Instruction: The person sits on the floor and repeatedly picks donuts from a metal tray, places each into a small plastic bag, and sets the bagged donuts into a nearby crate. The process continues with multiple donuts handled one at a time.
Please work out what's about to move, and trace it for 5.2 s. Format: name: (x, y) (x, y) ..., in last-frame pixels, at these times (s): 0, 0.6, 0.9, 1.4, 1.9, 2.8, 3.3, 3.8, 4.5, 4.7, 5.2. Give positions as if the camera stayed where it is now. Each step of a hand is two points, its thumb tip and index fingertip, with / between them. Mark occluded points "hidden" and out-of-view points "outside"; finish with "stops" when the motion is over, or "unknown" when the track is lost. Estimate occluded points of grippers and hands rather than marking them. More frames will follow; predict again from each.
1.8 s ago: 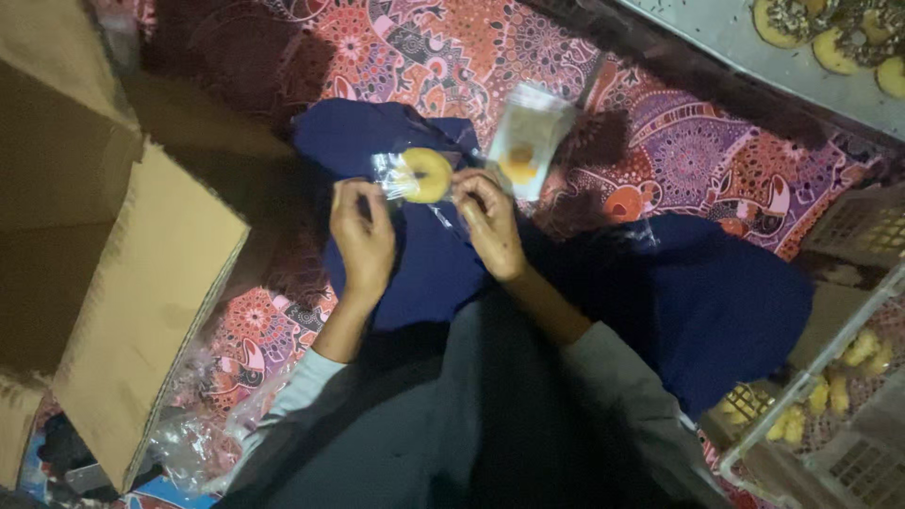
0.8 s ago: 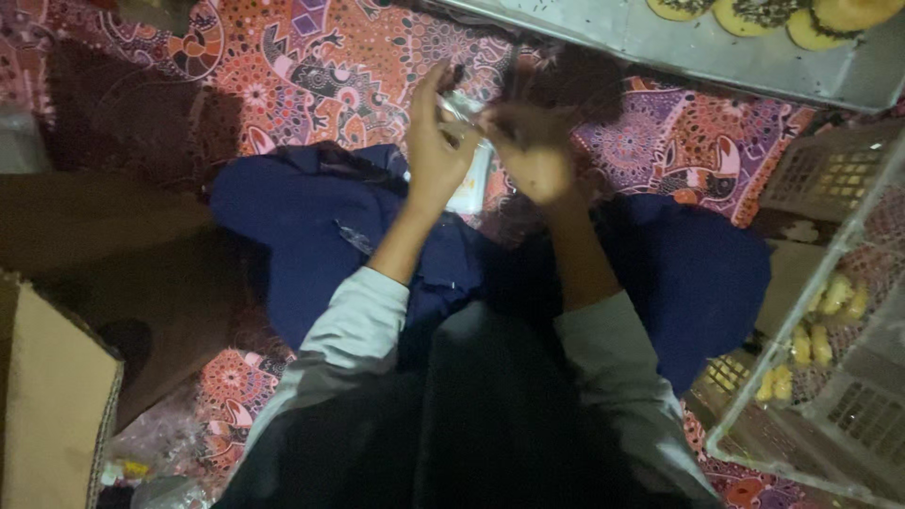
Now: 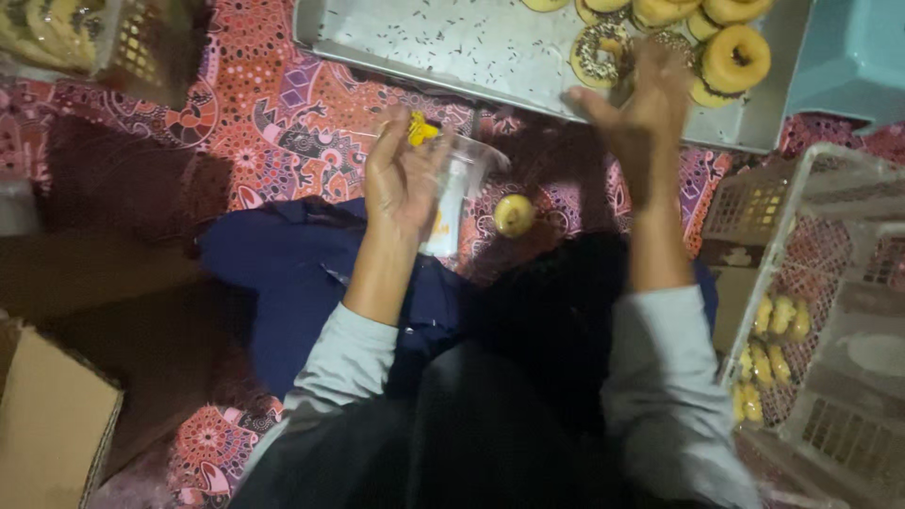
chocolate sprinkle donut: (602, 54) (449, 156) (428, 126) (310, 301) (302, 284) (289, 257) (517, 195) (516, 198) stops
chocolate sprinkle donut: (735, 59) (735, 59) (735, 59) hidden hidden hidden hidden hidden hidden hidden (577, 169)
clear plastic bag with yellow logo: (436, 144) (410, 128) (417, 107) (308, 296) (315, 307) (293, 260) (514, 195) (514, 198) stops
clear plastic bag with yellow logo: hidden hidden hidden hidden hidden hidden hidden (456, 160) (441, 138) (455, 139) (438, 120)
left hand: (398, 118)/(399, 115) (339, 116)/(378, 85) (430, 134)/(444, 109) (287, 284)/(303, 270) (303, 295)/(308, 281) (276, 285)/(282, 296) (445, 173)/(444, 154) (461, 172)/(453, 147) (447, 145)/(422, 112) (416, 113)/(415, 104) (380, 104)/(422, 86)
right hand: (567, 97)/(612, 62) (461, 195)/(473, 143) (436, 155)/(475, 92) (331, 290)/(331, 273) (312, 281)/(288, 261) (339, 255)/(349, 259) (521, 184)/(532, 165) (478, 157)/(479, 147) (480, 189)/(480, 162) (676, 66)/(692, 59) (591, 172)/(599, 126)

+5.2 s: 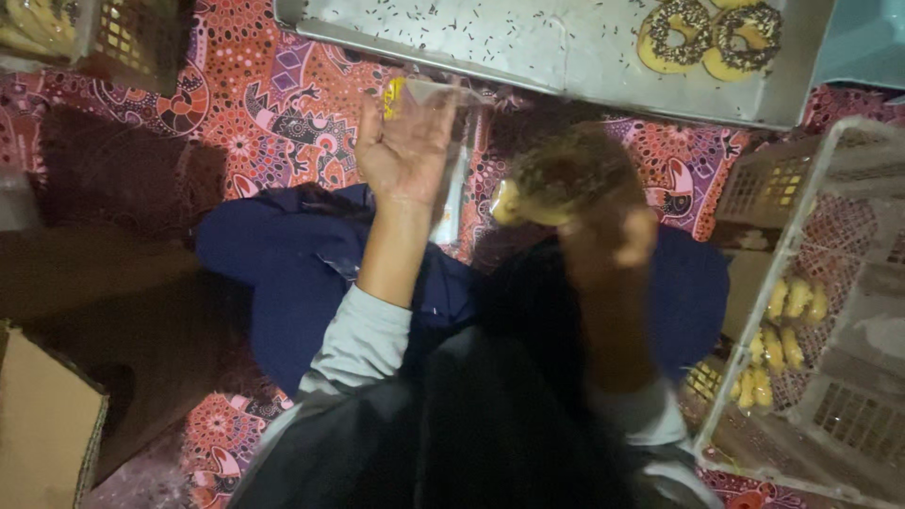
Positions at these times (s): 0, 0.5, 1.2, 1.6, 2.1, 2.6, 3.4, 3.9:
chocolate sprinkle donut: (554, 181) (443, 104) (330, 269) (317, 313) (285, 287) (319, 277) (513, 190) (514, 188)
clear plastic bag with yellow logo: (424, 113) (431, 90) (330, 260) (315, 308) (287, 282) (317, 271) (510, 192) (514, 188)
left hand: (363, 96)/(407, 77) (457, 147)/(440, 111) (304, 265)/(311, 256) (292, 283)/(293, 268) (257, 296)/(239, 277) (288, 289)/(278, 297) (465, 194)/(453, 172) (513, 191)/(499, 179)
right hand: (580, 172)/(590, 122) (455, 144)/(490, 95) (342, 262)/(343, 244) (300, 300)/(279, 290) (333, 280)/(317, 265) (334, 251)/(331, 258) (517, 193)/(514, 181) (544, 156)/(551, 146)

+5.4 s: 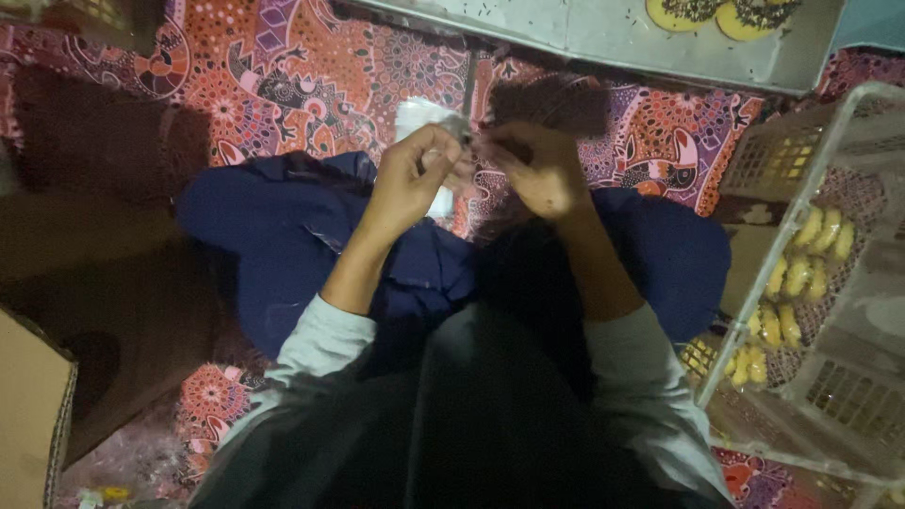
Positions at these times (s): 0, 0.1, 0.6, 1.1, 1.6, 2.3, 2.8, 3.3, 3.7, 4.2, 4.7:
chocolate sprinkle donut: (682, 10) (682, 10) (682, 10) (682, 10) (682, 10) (682, 10) outside (428, 117) (390, 114) (302, 298) (295, 269)
clear plastic bag with yellow logo: hidden hidden hidden (434, 164) (425, 139) (430, 103) (435, 94) (412, 85) (390, 99) (308, 281) (306, 254)
left hand: (456, 154)/(460, 150) (453, 155)/(452, 141) (425, 150)/(418, 125) (412, 148)/(413, 144) (428, 151)/(427, 143) (431, 141)/(386, 85) (396, 68)/(408, 67) (378, 62)/(345, 36) (433, 200)/(378, 141) (269, 262)/(280, 255) (265, 272)/(269, 256)
right hand: (485, 155)/(484, 143) (483, 150)/(481, 143) (537, 124)/(540, 121) (441, 175)/(452, 157) (441, 142)/(452, 119) (452, 165)/(444, 128) (631, 37)/outside (435, 151)/(446, 89) (411, 165)/(418, 104) (301, 278)/(312, 273) (312, 222)/(307, 213)

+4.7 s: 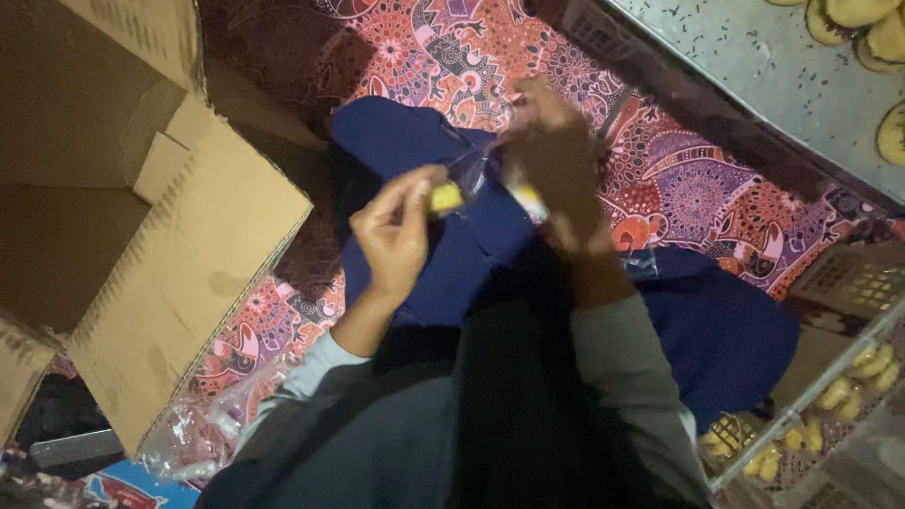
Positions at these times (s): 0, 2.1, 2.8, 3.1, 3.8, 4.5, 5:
chocolate sprinkle donut: (444, 197) hidden (641, 208) stops
chocolate sprinkle donut: (892, 134) (892, 134) (890, 119) (682, 124) (558, 181) (473, 209) (472, 183)
clear plastic bag with yellow logo: (452, 189) hidden (641, 208) stops
clear plastic bag with yellow logo: hidden (643, 94) (648, 72) (661, 65) (615, 177) (492, 191) (485, 166)
left hand: (421, 187)/(427, 175) (630, 147)/(631, 125) (565, 29)/(599, 47) (555, 35)/(589, 25) (513, 188)/(520, 178) (440, 186)/(447, 175) (433, 172)/(440, 158)
right hand: (479, 163)/(475, 154) (619, 143)/(617, 118) (837, 129)/(898, 128) (642, 167)/(685, 123) (539, 195)/(547, 154) (509, 125)/(499, 109) (480, 177)/(485, 138)

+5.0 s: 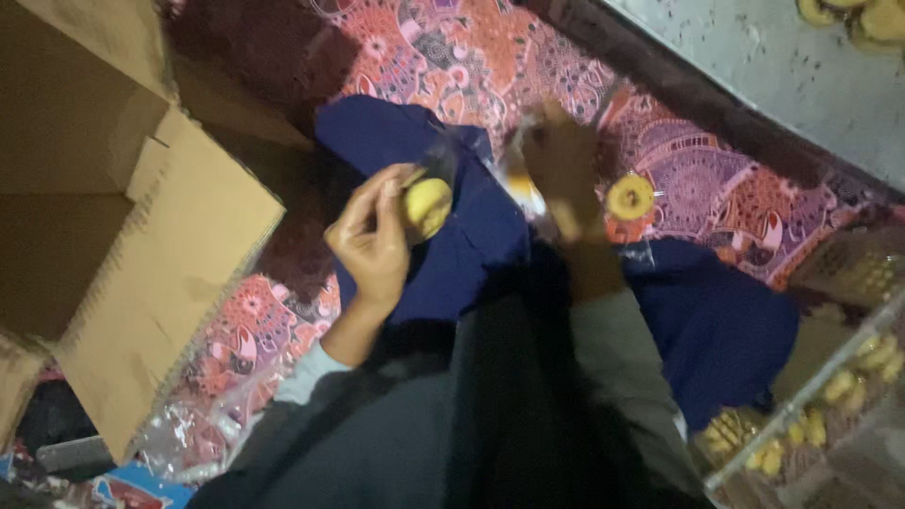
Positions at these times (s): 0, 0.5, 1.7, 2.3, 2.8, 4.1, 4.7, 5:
chocolate sprinkle donut: (426, 206) (428, 217) (646, 202) stops
chocolate sprinkle donut: hidden hidden hidden hidden outside (403, 203) (393, 205) (406, 230)
clear plastic bag with yellow logo: (428, 195) (427, 212) (644, 202) stops
clear plastic bag with yellow logo: hidden hidden (574, 138) (654, 14) outside (404, 188) (393, 193) (404, 222)
left hand: (398, 186)/(405, 170) (392, 179)/(404, 173) (572, 145)/(576, 134) (629, 97)/(637, 68) outside (373, 161)/(378, 151) (353, 179)/(359, 165) (339, 180)/(350, 160)
right hand: (448, 188)/(449, 147) (453, 177)/(436, 171) (592, 151)/(593, 140) (608, 89)/(637, 38) outside (413, 169)/(412, 159) (443, 164)/(443, 144) (426, 196)/(409, 175)

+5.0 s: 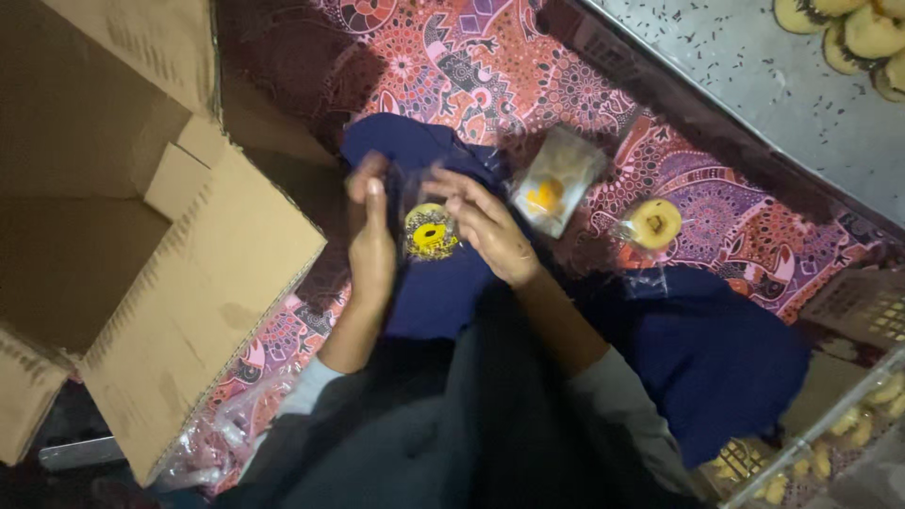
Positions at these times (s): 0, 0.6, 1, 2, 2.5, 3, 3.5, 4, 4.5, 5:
chocolate sprinkle donut: (431, 232) (462, 200) (658, 217) hidden hidden hidden hidden hidden hidden hidden
chocolate sprinkle donut: hidden hidden hidden hidden hidden hidden outside (655, 23) outside (545, 5)
clear plastic bag with yellow logo: (430, 223) (466, 197) (656, 215) hidden hidden hidden hidden hidden hidden hidden
clear plastic bag with yellow logo: hidden hidden hidden hidden (679, 187) (680, 48) outside outside outside outside
left hand: (372, 176)/(382, 156) (433, 182)/(424, 195) (638, 194)/(617, 176) (558, 149)/(557, 146) (659, 189)/(686, 165) (652, 122)/(663, 115) outside outside (577, 17)/outside (581, 59)/(572, 30)
right hand: (453, 199)/(434, 175) (495, 207)/(493, 207) (676, 214)/(665, 208) (810, 503)/outside (681, 170)/(678, 159) (677, 120)/(705, 69) outside (651, 50)/outside (607, 42)/outside (573, 49)/(592, 22)

